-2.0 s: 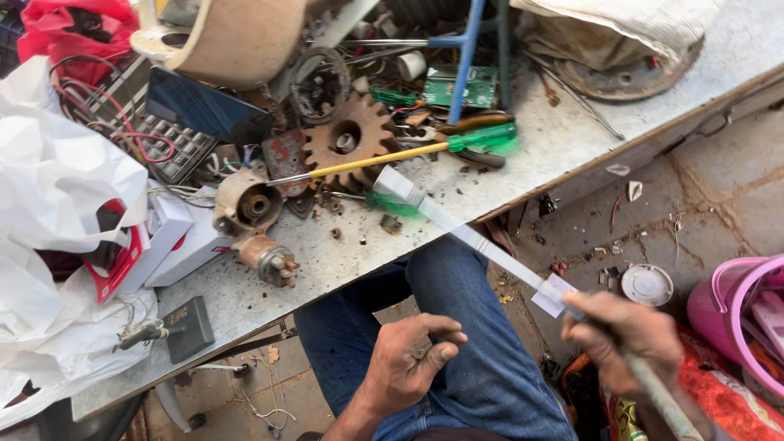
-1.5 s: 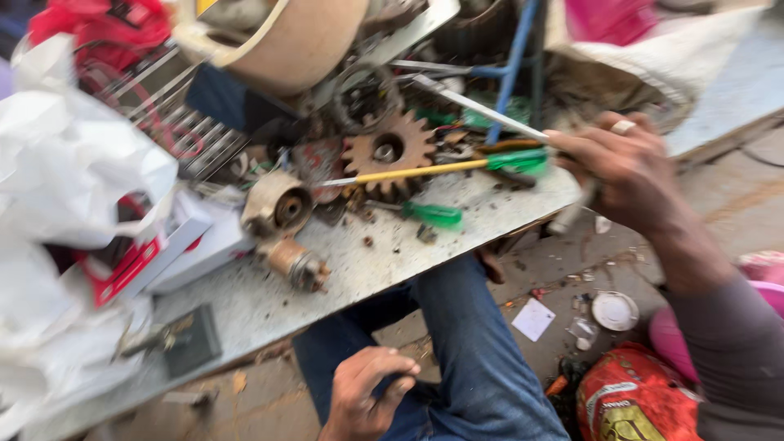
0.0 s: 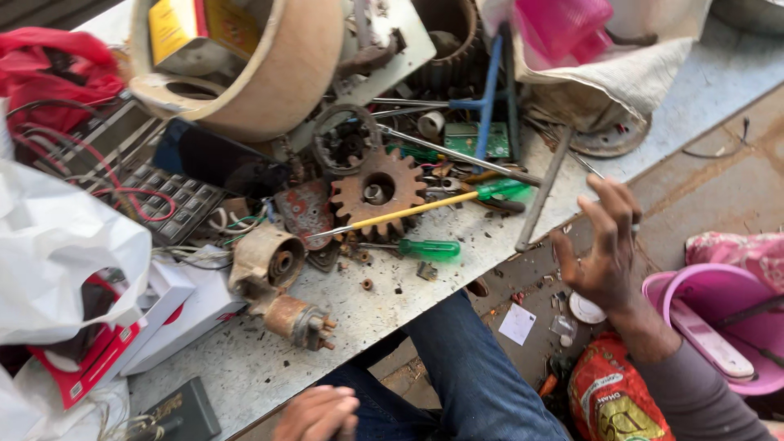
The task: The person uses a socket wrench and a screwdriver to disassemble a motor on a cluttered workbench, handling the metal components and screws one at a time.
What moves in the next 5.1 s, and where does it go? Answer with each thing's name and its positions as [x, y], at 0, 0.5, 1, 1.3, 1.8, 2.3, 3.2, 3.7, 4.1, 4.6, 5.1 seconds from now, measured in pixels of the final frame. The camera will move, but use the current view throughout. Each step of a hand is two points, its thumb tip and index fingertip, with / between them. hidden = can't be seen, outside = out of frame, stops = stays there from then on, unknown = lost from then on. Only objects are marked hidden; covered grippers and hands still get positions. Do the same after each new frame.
blue-handled T socket wrench: [472, 104] [472, 104] [472, 104] [472, 104] [472, 104] [472, 104] [472, 104] [472, 104] [473, 95] [471, 80] [587, 97]
rusty metal starter motor: [279, 288] [279, 288] [264, 305] [271, 298] [269, 303] [282, 299] [280, 300] [279, 289] [277, 288] [277, 286] [270, 291]
left hand: [358, 406]/[349, 398] [337, 361]/[279, 324] [323, 350]/[284, 317] [311, 355]/[280, 317] [277, 354]/[280, 318] [311, 355]/[298, 320] [318, 347]/[300, 314] [323, 333]/[298, 307] [324, 332]/[299, 307] [324, 333]/[300, 307] [315, 334]/[297, 309]
right hand: [552, 232]/[580, 200] [549, 283]/[580, 268] [451, 318]/[462, 303] [351, 380]/[353, 320] [309, 362]/[312, 310] [419, 364]/[427, 319] [514, 350]/[528, 320] [556, 138]/[552, 139] [501, 107]/[473, 107] [484, 84]/[497, 87] [577, 125]/[577, 129]

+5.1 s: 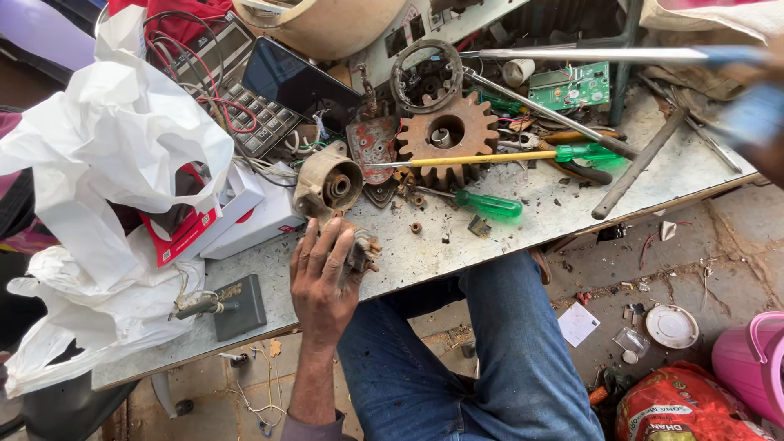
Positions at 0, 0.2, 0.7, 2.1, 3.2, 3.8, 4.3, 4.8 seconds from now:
blue-handled T socket wrench: [729, 56] [749, 128] [604, 340] [556, 370] [669, 124] [633, 118] [630, 128] [611, 132]
left hand: [368, 264]/[355, 234] [365, 265]/[356, 234] [380, 269]/[365, 227] [382, 273]/[368, 235] [380, 274]/[355, 233] [369, 280]/[333, 232] [378, 278]/[342, 231] [386, 274]/[367, 233]
right hand: [709, 94]/[707, 99] [746, 218]/[745, 211] [586, 350]/[593, 323] [535, 373]/[542, 350] [637, 135]/[648, 125] [608, 138]/[611, 122] [602, 190]/[599, 117] [587, 190]/[584, 114]

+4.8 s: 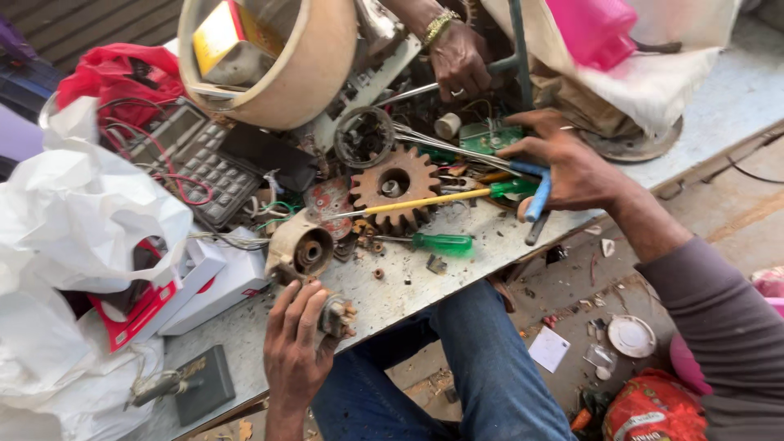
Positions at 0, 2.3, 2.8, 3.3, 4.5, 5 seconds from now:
blue-handled T socket wrench: [529, 169] [522, 143] stops
rusty metal starter motor: [309, 278] hidden hidden hidden [295, 243] [298, 243]
long yellow screwdriver with green handle: [443, 198] [443, 198] [443, 198] [443, 198] [431, 167] [511, 152]
right hand: [521, 222]/[505, 156] [510, 288]/[511, 269] unknown

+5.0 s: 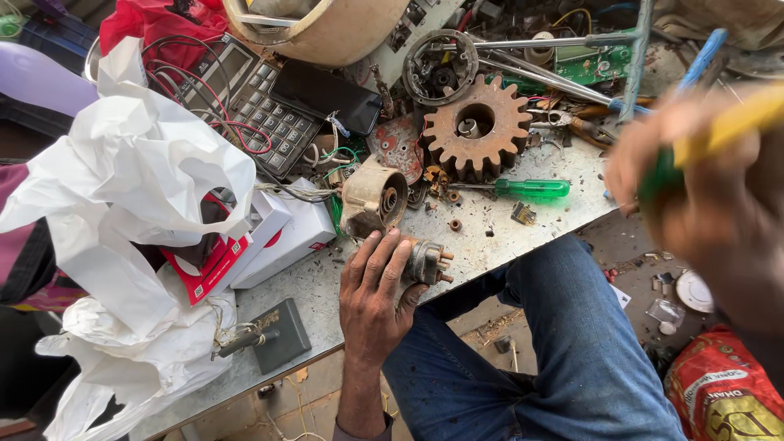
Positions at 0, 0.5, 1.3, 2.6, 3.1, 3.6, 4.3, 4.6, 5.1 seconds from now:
long yellow screwdriver with green handle: [729, 126] [549, 336] [554, 348] [553, 349] [572, 356] [579, 354] [571, 363] [569, 353] [572, 340]
left hand: [430, 284]/[407, 243] [446, 292]/[412, 242] [437, 286]/[411, 243] [432, 284]/[413, 245] [436, 284]/[413, 243] [437, 286]/[411, 242] [431, 279]/[422, 244] stops
right hand: [659, 171]/[617, 167] [624, 380]/[600, 340] [644, 404]/[616, 367] [651, 403]/[620, 366] [652, 408]/[635, 372] [656, 402]/[640, 372] [642, 395]/[635, 373] [637, 389]/[630, 363] [642, 384]/[636, 355]

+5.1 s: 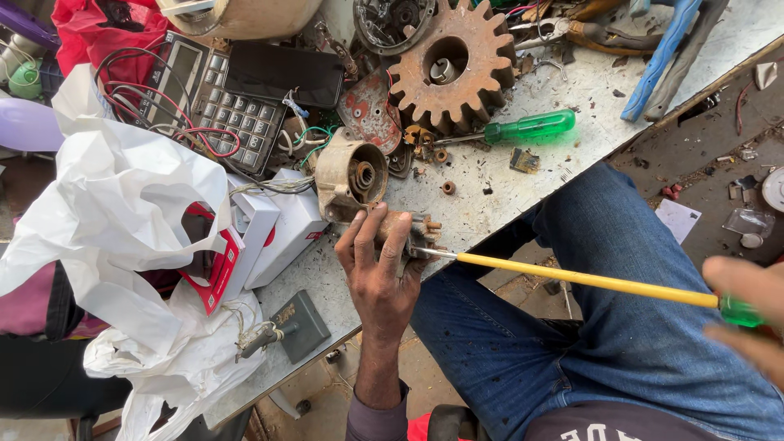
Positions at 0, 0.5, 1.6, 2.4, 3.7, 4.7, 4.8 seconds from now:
long yellow screwdriver with green handle: [619, 284] [623, 283] [610, 236] [592, 239] [581, 231] [639, 233] [636, 234]
left hand: [430, 252]/[410, 220] [430, 255]/[408, 221] [434, 244]/[410, 210] [438, 245]/[408, 211] [435, 254]/[413, 225] [419, 250]/[418, 242] [420, 248]/[417, 241]
right hand: [707, 326]/[698, 294] [713, 325]/[704, 289] [709, 263]/[703, 219] [633, 259]/[635, 226] [599, 246]/[583, 221] [649, 241]/[625, 219] [649, 243]/[625, 222]

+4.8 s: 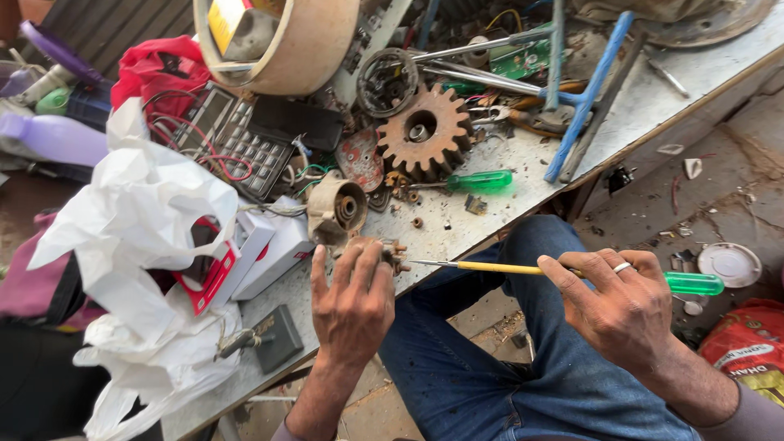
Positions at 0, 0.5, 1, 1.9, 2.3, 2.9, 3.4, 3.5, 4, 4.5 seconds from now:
rusty metal starter motor: [348, 233] [352, 230] [360, 221] [354, 232] [358, 249] [356, 276] [352, 274] [348, 272] [354, 276] [347, 267]
long yellow screwdriver with green handle: [554, 272] [560, 272] [563, 267] [660, 273] [601, 279] [565, 275] [539, 273] [535, 265] [528, 268] [523, 284]
left hand: [387, 272]/[385, 266] [391, 274]/[391, 267] [402, 216]/[394, 193] [402, 268]/[390, 227] [420, 265]/[369, 239] [427, 285]/[386, 259] [421, 270]/[387, 239] [417, 262]/[378, 234] [425, 269]/[389, 240] [411, 270]/[367, 234]
right hand: [565, 282]/[543, 260] [567, 281]/[550, 260] [563, 277]/[552, 252] [608, 299]/[602, 285] [587, 308]/[580, 291] [579, 311]/[571, 287] [566, 319]/[563, 289] [566, 322]/[565, 288] [569, 325]/[561, 289] [580, 339]/[558, 294]

